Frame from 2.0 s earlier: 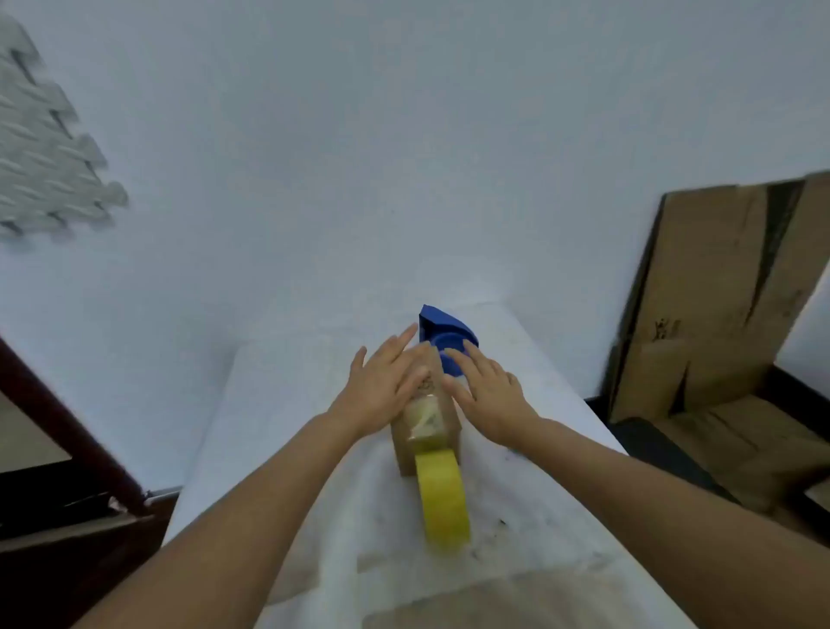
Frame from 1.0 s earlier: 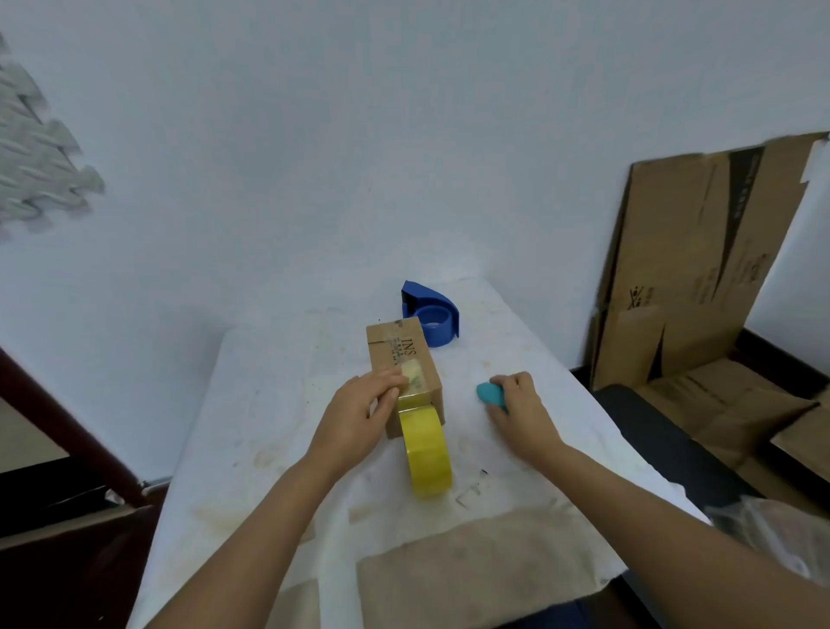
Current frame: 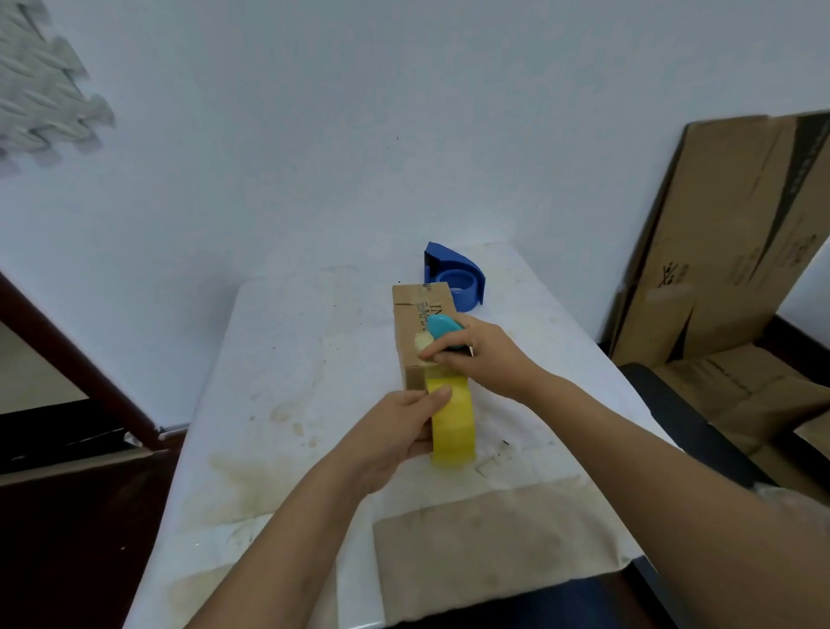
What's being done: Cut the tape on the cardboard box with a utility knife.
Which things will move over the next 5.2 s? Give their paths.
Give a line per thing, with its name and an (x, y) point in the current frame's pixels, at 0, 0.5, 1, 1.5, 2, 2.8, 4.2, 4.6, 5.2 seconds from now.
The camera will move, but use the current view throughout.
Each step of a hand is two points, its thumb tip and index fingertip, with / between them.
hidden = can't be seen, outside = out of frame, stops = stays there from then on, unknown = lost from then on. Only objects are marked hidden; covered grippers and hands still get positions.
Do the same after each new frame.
yellow tape roll: (453, 421) (449, 446) (446, 443) (440, 448) (439, 481) (423, 459) stops
small teal utility knife: (444, 327) (442, 327) (441, 325) (443, 327) (443, 326) (440, 336) (506, 367) (495, 379) (491, 372)
left hand: (448, 388)/(463, 400) (448, 398)/(461, 420) (451, 393)/(457, 412) (452, 398)/(450, 416) (449, 421)/(450, 431) (442, 401)/(444, 414) (445, 403)/(450, 412) (446, 402)/(447, 411) (445, 403)/(444, 403)
right hand: (434, 355)/(422, 354) (432, 360)/(421, 357) (429, 363)/(421, 356) (430, 367)/(422, 359) (430, 362)/(421, 353) (428, 370)/(425, 349) (519, 348)/(479, 352) (495, 373)/(477, 366) (485, 362)/(473, 376)

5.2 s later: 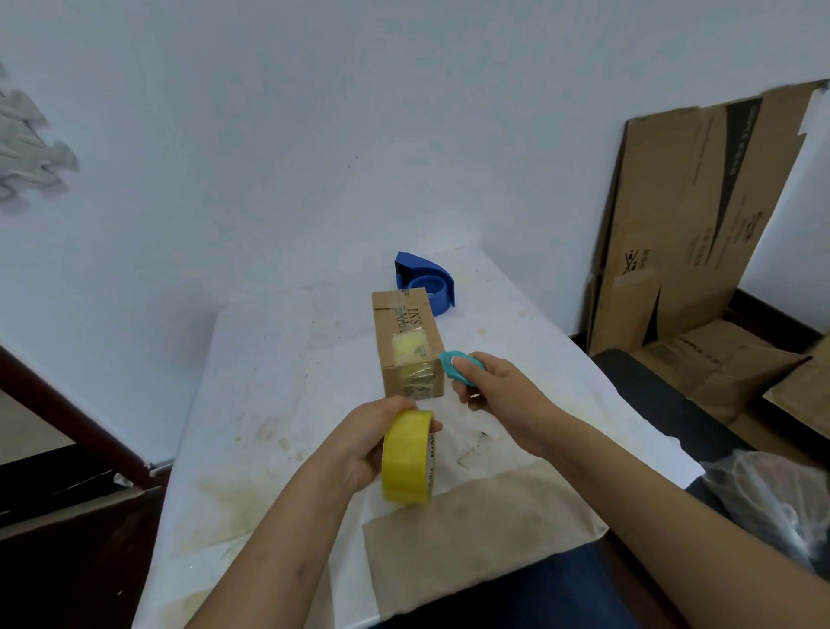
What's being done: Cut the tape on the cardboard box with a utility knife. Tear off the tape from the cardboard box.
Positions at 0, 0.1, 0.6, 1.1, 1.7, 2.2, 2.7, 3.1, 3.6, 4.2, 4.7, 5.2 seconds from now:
yellow tape roll: (409, 458) (408, 458) (408, 459) (407, 458) (408, 457) (406, 458) (404, 461) (389, 445) (484, 402) (517, 397) (545, 368) (541, 370)
small teal utility knife: (460, 367) (452, 352) (422, 380) (423, 380) (414, 386) (421, 384) (409, 358) (449, 331) (528, 363) (549, 352) (514, 369) (448, 346)
left hand: (420, 402)/(422, 402) (420, 403)/(424, 402) (419, 405)/(422, 400) (415, 401)/(419, 398) (419, 397)/(423, 396) (417, 402)/(423, 399) (418, 404)/(424, 406) (400, 396)/(399, 398) (470, 364)/(473, 359) (505, 361)/(511, 358) (411, 337)/(426, 327) (392, 348)/(407, 342)
right hand: (453, 358)/(445, 373) (444, 345)/(442, 366) (415, 381)/(421, 377) (416, 380)/(421, 377) (406, 389)/(405, 377) (415, 389)/(415, 377) (400, 358)/(408, 365) (445, 334)/(437, 327) (492, 355)/(491, 347) (515, 357)/(520, 357) (529, 374)/(519, 363) (432, 343)/(421, 344)

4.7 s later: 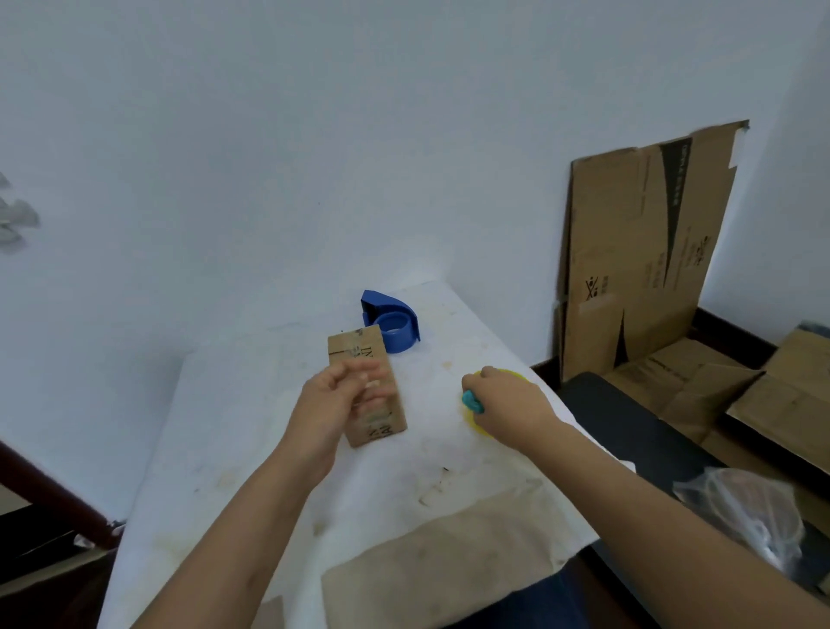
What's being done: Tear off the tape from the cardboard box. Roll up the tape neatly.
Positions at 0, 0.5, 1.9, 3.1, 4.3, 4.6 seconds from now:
small teal utility knife: (472, 402) (404, 382) (410, 385) (417, 396) (493, 426) (492, 418)
left hand: (366, 376)/(380, 366) (349, 388)/(364, 381) (391, 421)/(366, 398) (376, 420)/(372, 392) (453, 411)/(462, 400) (457, 407)/(461, 397)
right hand: (485, 406)/(477, 395) (388, 381)/(378, 382) (383, 381)/(379, 385) (396, 391)/(383, 383) (486, 419)/(474, 396) (485, 415)/(473, 388)

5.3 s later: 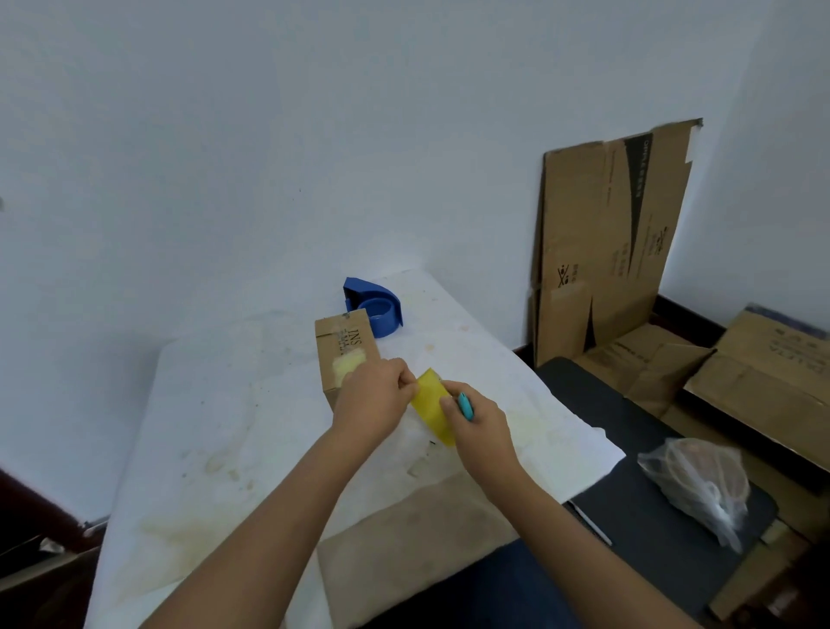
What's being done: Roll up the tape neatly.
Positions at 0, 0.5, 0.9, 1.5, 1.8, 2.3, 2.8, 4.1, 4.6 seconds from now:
small teal utility knife: (466, 407) (456, 415) (475, 406) (477, 407) (470, 409) (474, 410) (472, 411) (460, 427) (455, 427)
left hand: (411, 377)/(409, 383) (411, 372)/(407, 374) (416, 361)/(420, 361) (428, 368)/(427, 374) (419, 373)/(419, 376) (423, 376)/(421, 374) (424, 371)/(426, 372) (406, 379)/(410, 382) (403, 378)/(408, 376)
right hand: (446, 393)/(440, 378) (437, 400)/(435, 381) (458, 389)/(452, 377) (461, 388)/(459, 375) (455, 389)/(454, 376) (458, 390)/(460, 376) (456, 391)/(459, 377) (441, 408)/(442, 392) (438, 410)/(437, 389)

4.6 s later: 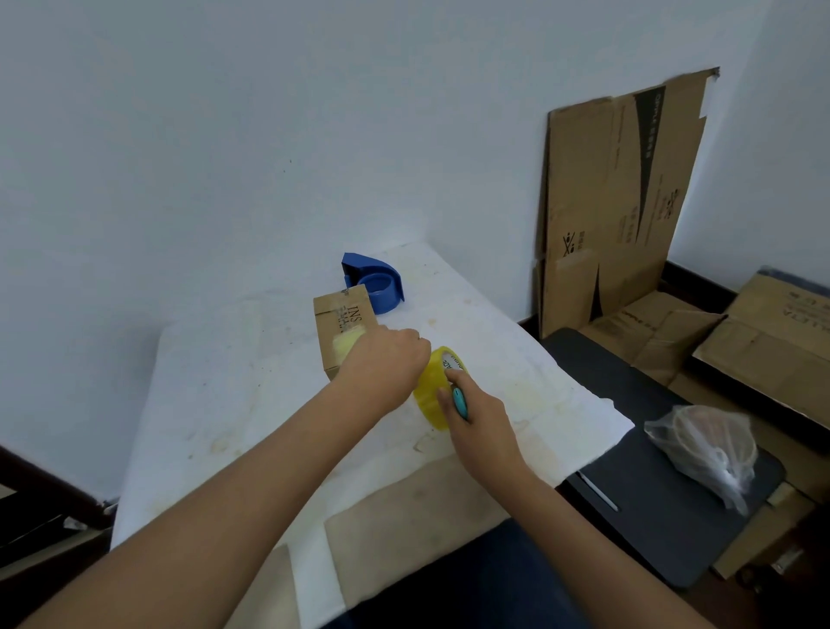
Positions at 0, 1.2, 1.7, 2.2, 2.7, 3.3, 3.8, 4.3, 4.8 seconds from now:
yellow tape roll: (437, 386) (443, 385) (449, 389) (460, 385) (463, 391) (467, 391) stops
small teal utility knife: (459, 402) (470, 399) (475, 403) (490, 390) (500, 361) (510, 348) (512, 340) (507, 345) (505, 343)
left hand: (405, 354)/(409, 352) (422, 349)/(424, 350) (436, 362)/(430, 360) (458, 362)/(450, 357) (458, 341)/(456, 342) (457, 345)/(447, 342) (452, 341)/(466, 338) (456, 352)/(464, 338) (458, 352)/(463, 344)
right hand: (441, 385)/(440, 364) (451, 381)/(452, 362) (454, 384)/(454, 370) (469, 370)/(465, 368) (461, 357)/(464, 350) (474, 345)/(483, 336) (481, 337)/(485, 326) (474, 349)/(469, 340) (472, 349)/(469, 346)

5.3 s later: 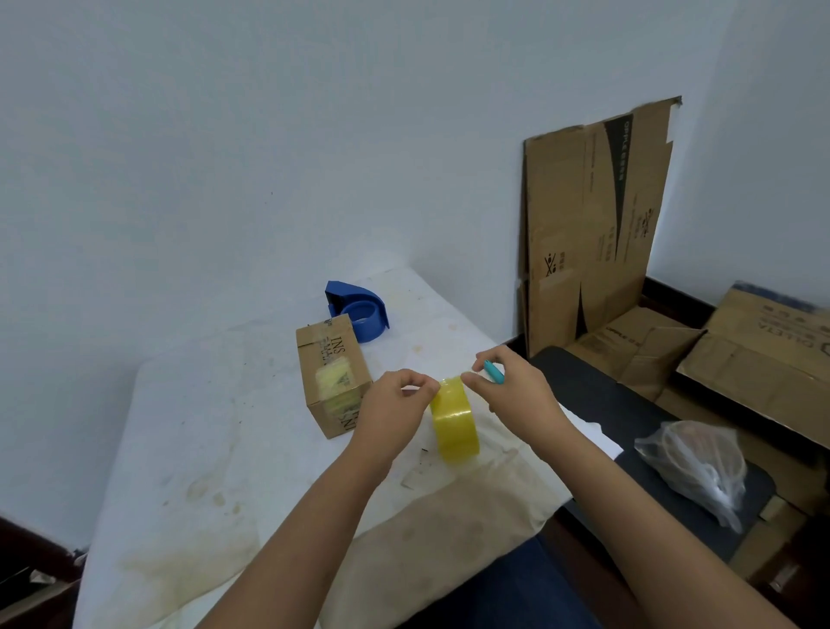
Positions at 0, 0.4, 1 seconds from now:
small teal utility knife: (493, 374) (477, 393) (464, 391)
left hand: (432, 377)/(436, 383) (432, 385)/(430, 384) (403, 414)/(421, 407)
right hand: (463, 369)/(474, 367) (444, 395)/(453, 410) (436, 396)/(450, 399)

